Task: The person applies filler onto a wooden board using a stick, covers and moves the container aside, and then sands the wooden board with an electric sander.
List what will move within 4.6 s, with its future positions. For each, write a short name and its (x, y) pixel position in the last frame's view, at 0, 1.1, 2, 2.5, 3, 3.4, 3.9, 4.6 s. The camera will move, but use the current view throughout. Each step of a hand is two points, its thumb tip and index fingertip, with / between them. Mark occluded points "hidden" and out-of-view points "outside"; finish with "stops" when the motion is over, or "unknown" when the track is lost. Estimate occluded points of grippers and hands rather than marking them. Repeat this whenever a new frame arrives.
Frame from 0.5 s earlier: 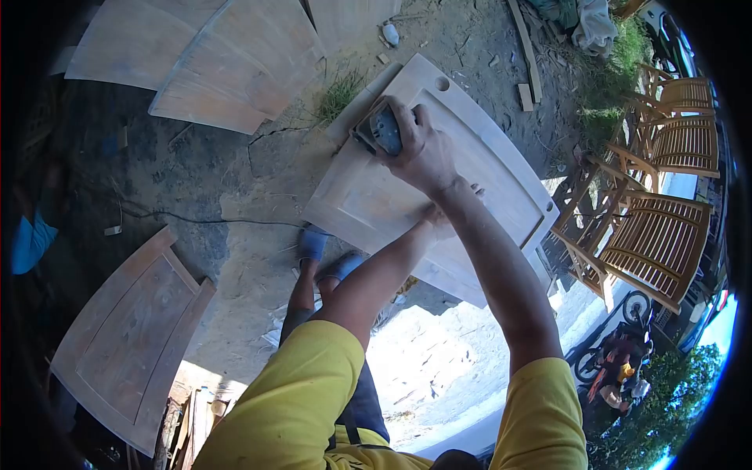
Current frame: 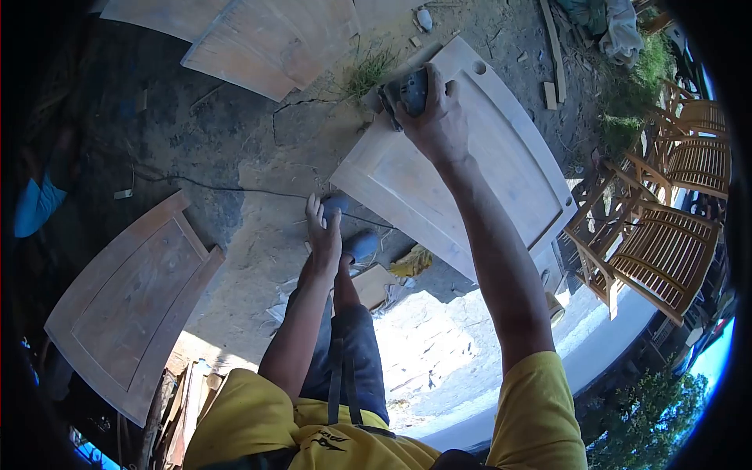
teal electric sander: (408, 94) (388, 216) (503, 291) (560, 243) (576, 177) (587, 190) (562, 250) (443, 352)
left hand: (335, 210)/(316, 193) (298, 178)/(342, 183) (339, 176)/(327, 171) (489, 190)/(505, 166) stops
right hand: (400, 108)/(428, 64) (377, 239)/(397, 201) (497, 292)/(523, 296) (558, 244)/(579, 249) (568, 177)/(592, 179) (582, 191)/(603, 195) (558, 252)/(579, 254) (439, 356)/(459, 354)

